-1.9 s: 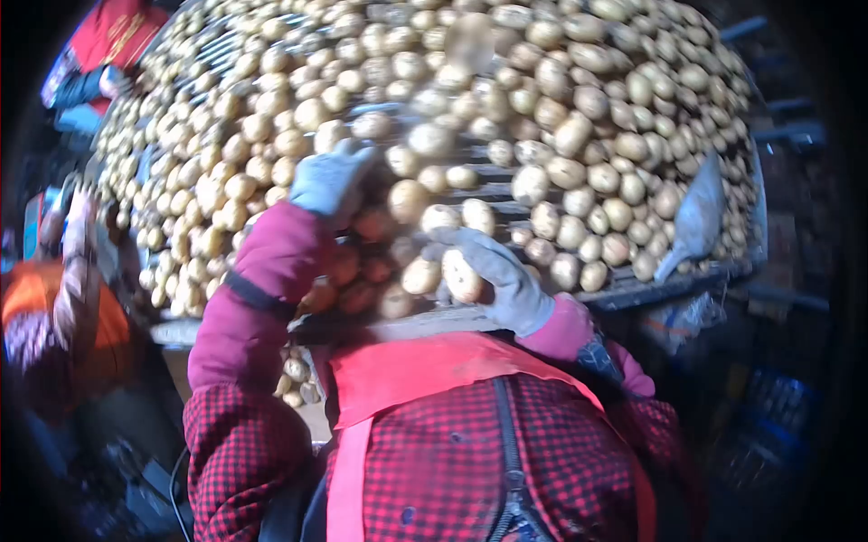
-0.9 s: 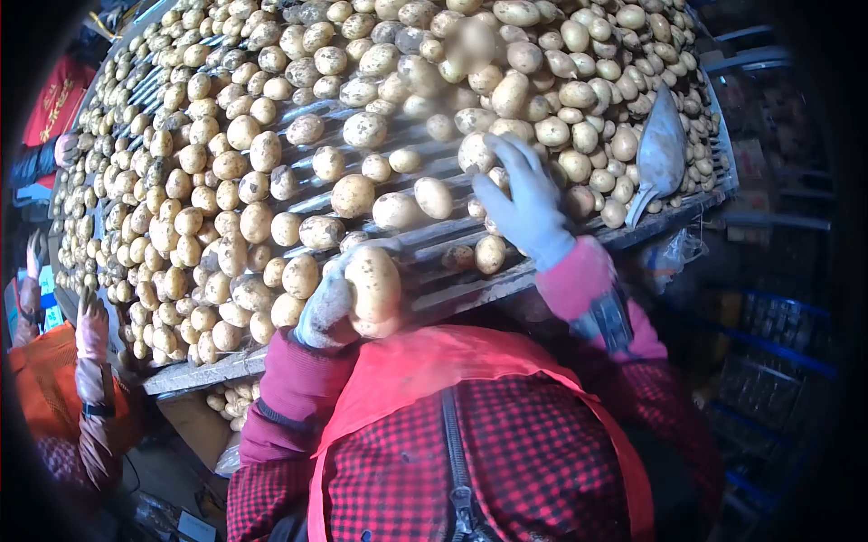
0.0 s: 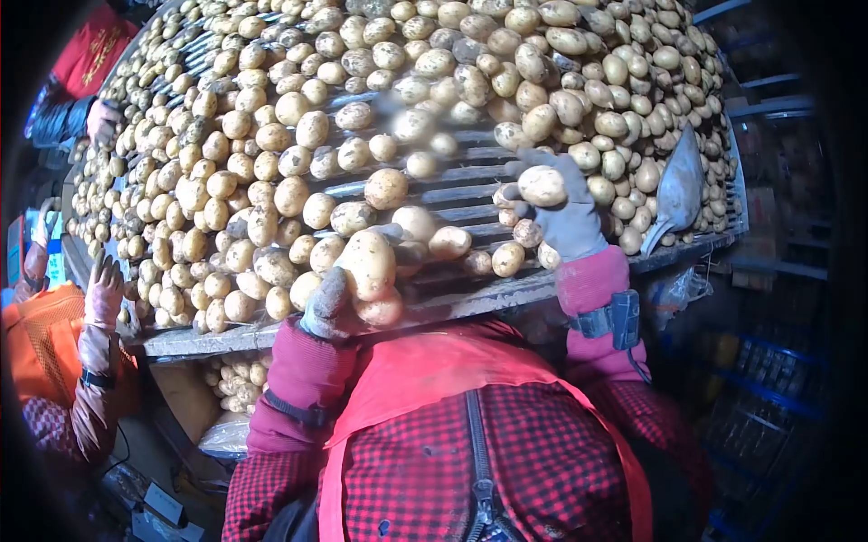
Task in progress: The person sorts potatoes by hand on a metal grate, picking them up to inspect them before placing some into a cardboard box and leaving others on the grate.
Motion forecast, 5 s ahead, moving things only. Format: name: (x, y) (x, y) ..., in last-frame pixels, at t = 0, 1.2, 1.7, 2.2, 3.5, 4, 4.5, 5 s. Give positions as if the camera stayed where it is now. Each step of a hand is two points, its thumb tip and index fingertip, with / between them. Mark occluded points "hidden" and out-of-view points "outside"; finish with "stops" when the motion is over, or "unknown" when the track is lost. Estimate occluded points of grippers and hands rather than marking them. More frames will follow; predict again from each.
large pale potatoes: (370, 275) (362, 299) (369, 291) (365, 294) (330, 288) (287, 445) (290, 503) hidden
handful of dirt-speckled potatoes: (541, 186) (554, 33) (434, 138) outside (375, 207) (290, 417) (276, 520) hidden
left hand: (324, 273)/(394, 245) (324, 308)/(384, 258) (325, 281)/(371, 249) (327, 311)/(384, 262) (288, 293)/(338, 238) (275, 462)/(264, 411) (300, 519)/(294, 511) (272, 464)/(261, 458)
right hand: (556, 159)/(520, 152) (539, 42)/(549, 23) (425, 167)/(423, 120) (467, 3)/outside (374, 229)/(367, 212) (270, 428)/(265, 406) (258, 512)/(257, 501) (235, 390)/(241, 376)

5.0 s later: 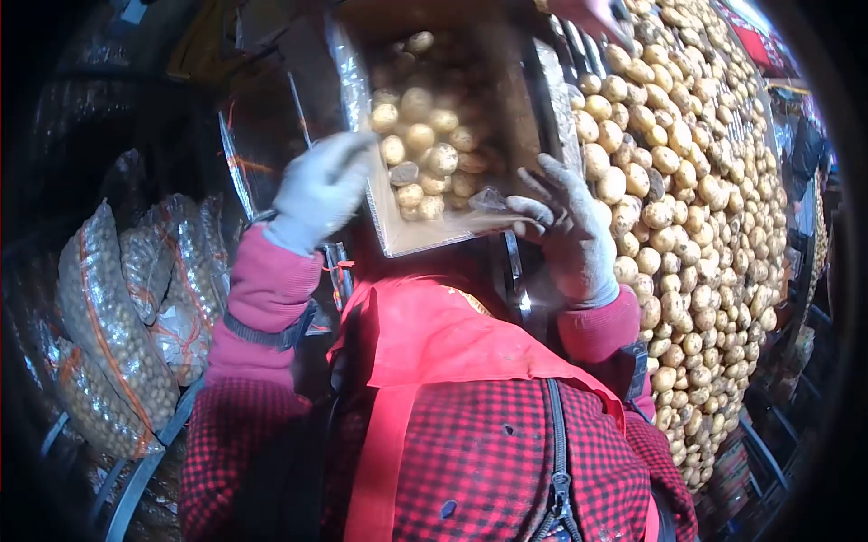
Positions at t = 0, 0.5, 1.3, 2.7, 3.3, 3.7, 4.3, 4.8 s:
round yellow potato: hidden hidden hidden hidden (639, 302) (625, 284) (640, 252) hidden
left hand: (367, 158)/(366, 133) (424, 190)/(423, 183) (508, 168)/(501, 135) (667, 305)/(666, 291) (638, 336)/(667, 288) (629, 256)/(639, 243) (550, 323)/(556, 305) (662, 250)/(679, 252)
right hand: (575, 178)/(543, 158) (591, 210)/(546, 177) (589, 210)/(556, 180) (646, 278)/(636, 250) (619, 296)/(629, 263) (653, 292)/(625, 270) (628, 288)/(637, 249) (634, 374)/(653, 368)

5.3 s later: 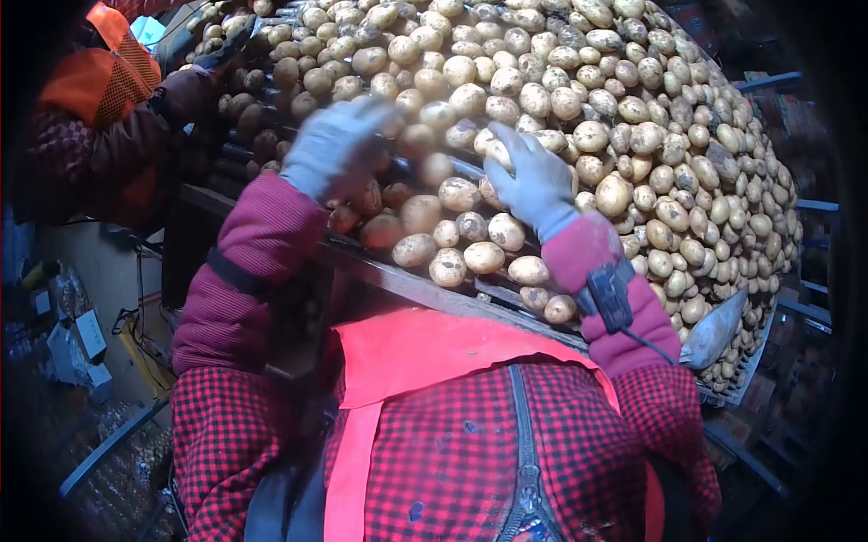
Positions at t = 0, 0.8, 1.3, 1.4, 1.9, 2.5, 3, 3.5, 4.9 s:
oval yellow potato: hidden (367, 126) (324, 278) (295, 286) hidden hidden hidden hidden hidden
pair of tan potatoes: hidden hidden hidden hidden (442, 223) (610, 229) (624, 312) (644, 351) (518, 297)
smooth pale potatoes: hidden hidden (377, 232) (377, 232) (377, 232) (383, 234) hidden hidden (442, 269)
left hand: (374, 148)/(401, 108) (360, 123)/(373, 95) (315, 259)/(328, 242) (288, 267)/(297, 251) (309, 283)/(295, 258) (404, 245)/(406, 215) (497, 271)/(511, 250) (539, 256)/(566, 241) (448, 290)/(446, 227)
right hand: (494, 164)/(499, 126) (488, 173)/(484, 154) (430, 223)/(422, 199) (422, 237)/(397, 209) (455, 238)/(438, 216) (633, 198)/(592, 188) (645, 289)/(616, 271) (667, 330)/(639, 306) (531, 262)/(489, 253)

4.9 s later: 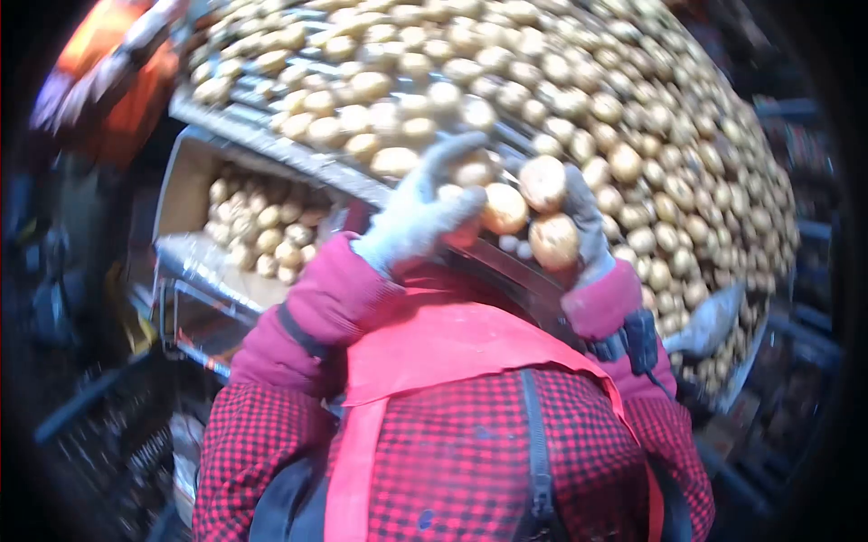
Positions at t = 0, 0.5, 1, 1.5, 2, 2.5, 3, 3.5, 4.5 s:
pair of tan potatoes: (548, 217) (291, 251) (282, 273) (204, 346) hidden hidden hidden hidden hidden
smooth pale potatoes: (464, 201) (292, 244) hidden hidden hidden hidden hidden hidden hidden
left hand: (480, 199)/(478, 148) (270, 247)/(260, 217) (313, 283)/(270, 237) (206, 333)/(180, 334) (260, 226)/(243, 213) (207, 225)/(226, 203) (209, 202)/(207, 198) (347, 127)/(349, 75) (374, 125)/(372, 69)
right hand: (562, 180)/(521, 172) (267, 213)/(272, 235) (253, 233)/(248, 250) (287, 234)/(283, 241) (313, 215)/(305, 228) (309, 217)/(304, 228) (313, 225)/(306, 231) (371, 163)/(355, 169) (416, 114)/(379, 115)

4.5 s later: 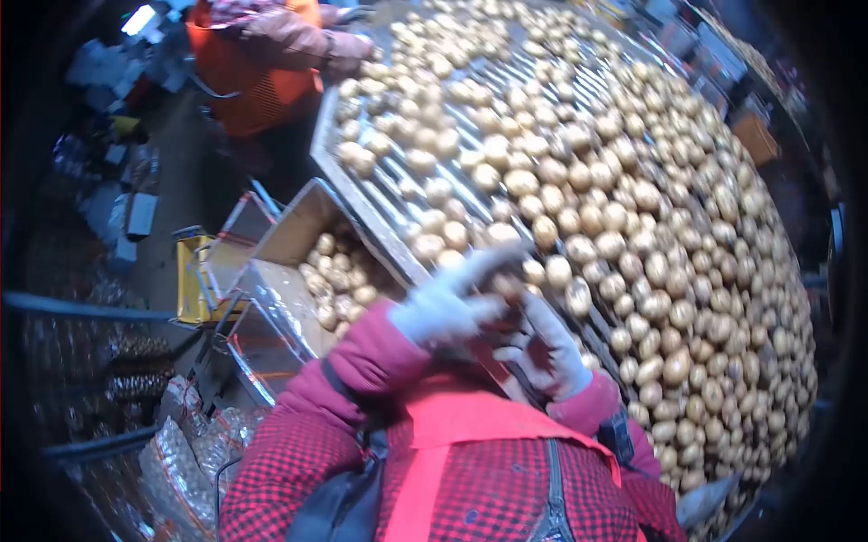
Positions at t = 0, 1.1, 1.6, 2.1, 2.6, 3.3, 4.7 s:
round speckled potato: (503, 289) (546, 347) (552, 330) (358, 321) hidden hidden hidden
pale potatoes with dark spots: hidden hidden hidden (551, 380) (556, 384) (520, 375) (413, 348)
left hand: (504, 312)/(519, 255) (553, 328)/(559, 311) (563, 349)/(554, 292) (373, 321)/(345, 290) (557, 396)/(560, 370) (526, 370)/(528, 339) (417, 350)/(422, 320)
right hand: (537, 308)/(507, 288) (557, 338)/(541, 325) (576, 343)/(588, 307) (636, 325)/(621, 302) (655, 350)/(646, 327) (573, 288)/(579, 263) (486, 298)/(489, 252)

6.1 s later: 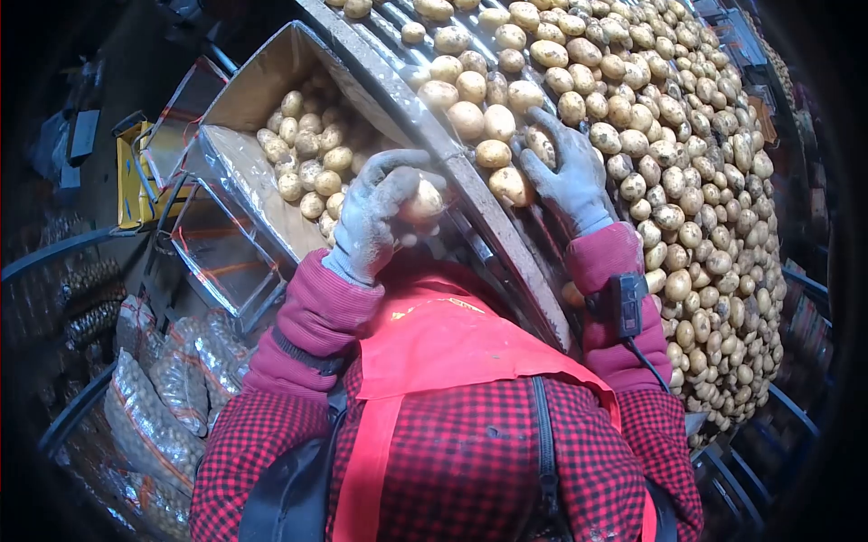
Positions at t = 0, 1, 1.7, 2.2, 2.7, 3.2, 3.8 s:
pale potatoes with dark spots: (420, 202) (404, 199) (381, 184) hidden hidden hidden hidden
long dirt-marked potato: (538, 145) (541, 145) (560, 138) (554, 162) (538, 175) (491, 174) (219, 273)
left hand: (414, 183)/(419, 160) (420, 188)/(421, 171) (350, 145)/(388, 150) (544, 199)/(549, 117) (522, 144)/(533, 138) (504, 198)/(495, 126) (215, 268)/(206, 266)
right hand: (525, 154)/(537, 113) (526, 151)/(538, 112) (547, 134)/(565, 105) (579, 174)/(546, 142) (567, 173)/(523, 157) (509, 188)/(495, 155) (482, 167)/(459, 153)

